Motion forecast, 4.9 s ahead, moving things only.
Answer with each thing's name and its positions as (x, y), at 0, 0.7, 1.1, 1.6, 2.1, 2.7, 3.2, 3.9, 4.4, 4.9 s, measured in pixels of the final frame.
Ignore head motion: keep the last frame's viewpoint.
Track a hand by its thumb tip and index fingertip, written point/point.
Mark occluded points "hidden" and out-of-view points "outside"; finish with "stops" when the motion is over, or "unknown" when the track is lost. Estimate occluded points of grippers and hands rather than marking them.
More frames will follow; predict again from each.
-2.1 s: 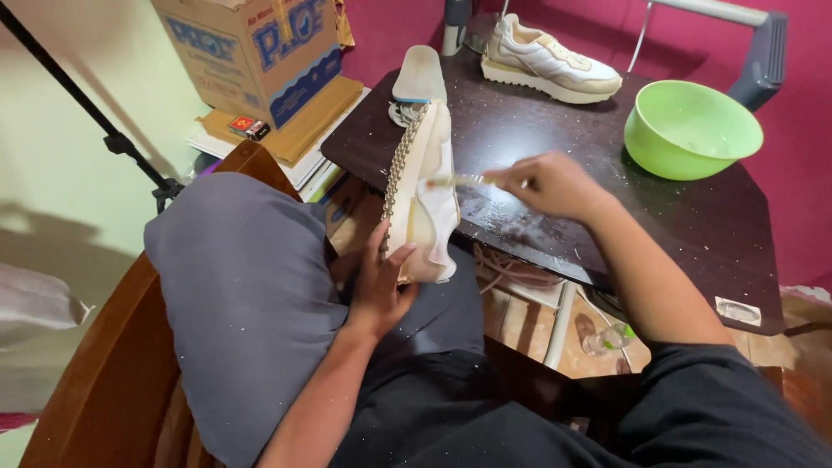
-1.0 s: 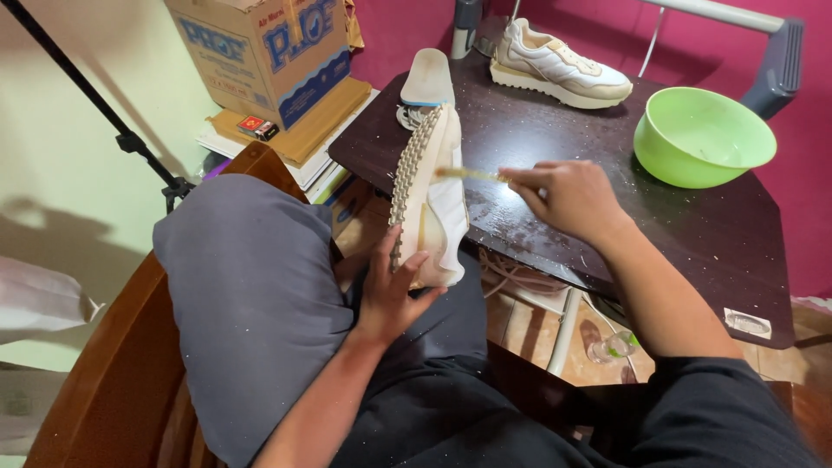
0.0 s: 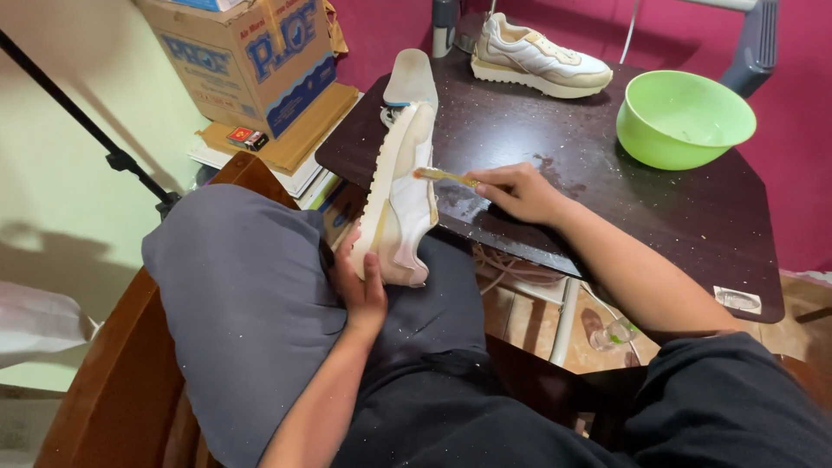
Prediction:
yellow toothbrush: (460, 179) (462, 200) (465, 215) (457, 209) (464, 175) (465, 209) (467, 182) (461, 178) (459, 186) (460, 189)
left hand: (369, 255)/(358, 232) (370, 252)/(356, 231) (416, 272)/(377, 234) (424, 274)/(383, 237) (386, 256)/(368, 234) (384, 254)/(368, 233) (388, 254)/(372, 234) (422, 265)/(394, 238) (427, 271)/(384, 227) (431, 273)/(384, 226)
right hand: (480, 183)/(466, 175) (473, 201)/(463, 195) (487, 210)/(479, 208) (479, 211)/(471, 203) (485, 188)/(475, 185) (481, 195)/(470, 195) (480, 182)/(471, 179) (486, 192)/(477, 187) (485, 184)/(479, 176) (486, 184)/(480, 179)

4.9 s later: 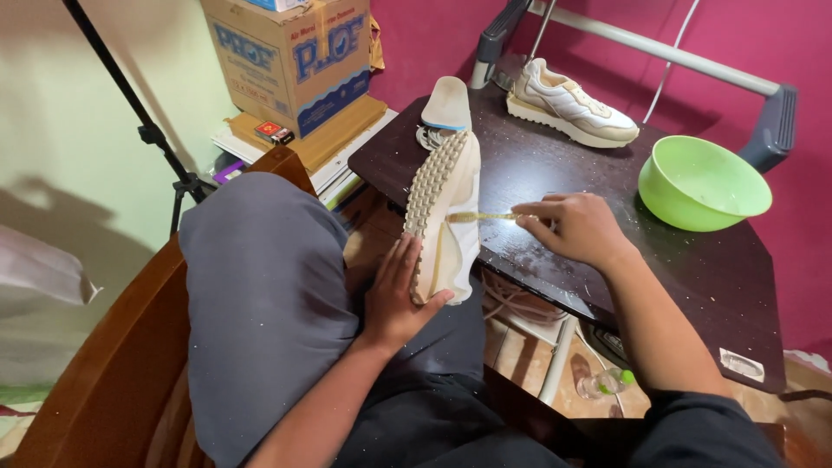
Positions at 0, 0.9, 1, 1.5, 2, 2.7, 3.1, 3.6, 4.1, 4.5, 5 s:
yellow toothbrush: (495, 216) (490, 218) (493, 226) (526, 222) (520, 203) (503, 211) (514, 195) (517, 185) (513, 204) (513, 200) (502, 212)
left hand: (453, 292)/(417, 240) (447, 293)/(405, 233) (455, 298)/(415, 236) (474, 302)/(448, 249) (463, 301)/(430, 245) (415, 273)/(400, 234) (409, 267)/(401, 234) (425, 278)/(406, 237) (436, 289)/(406, 236) (439, 291)/(404, 234) (443, 299)/(405, 237)
right hand: (522, 216)/(515, 210) (510, 217)/(502, 213) (508, 224)/(502, 219) (543, 220)/(536, 217) (533, 207)/(527, 206) (518, 216)/(515, 214) (527, 204)/(522, 201) (529, 200)/(524, 199) (527, 208)/(521, 210) (526, 207)/(524, 206) (524, 216)/(523, 216)

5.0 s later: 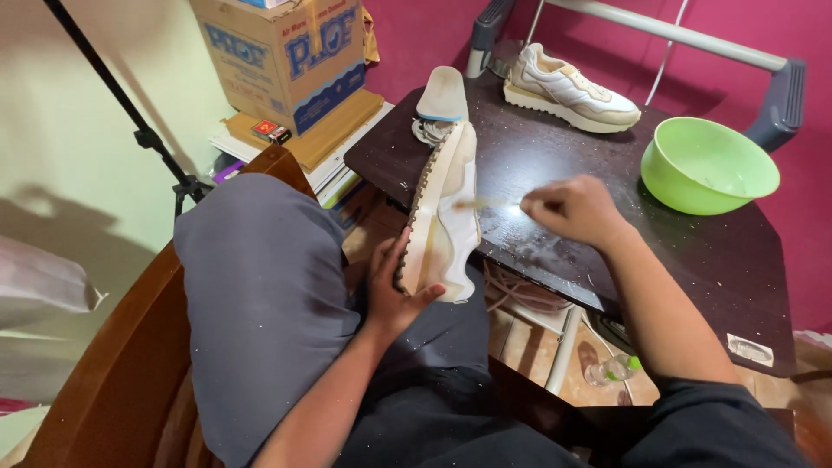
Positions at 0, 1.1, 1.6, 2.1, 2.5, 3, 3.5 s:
yellow toothbrush: (501, 203) (490, 148) (463, 212) (463, 215) (467, 214) (461, 255) (503, 198)
right hand: (523, 206)/(522, 206) (510, 163)/(504, 150) (492, 207)/(481, 200) (492, 211)/(485, 203) (496, 219)/(489, 212) (484, 248)/(481, 248) (555, 194)/(546, 210)

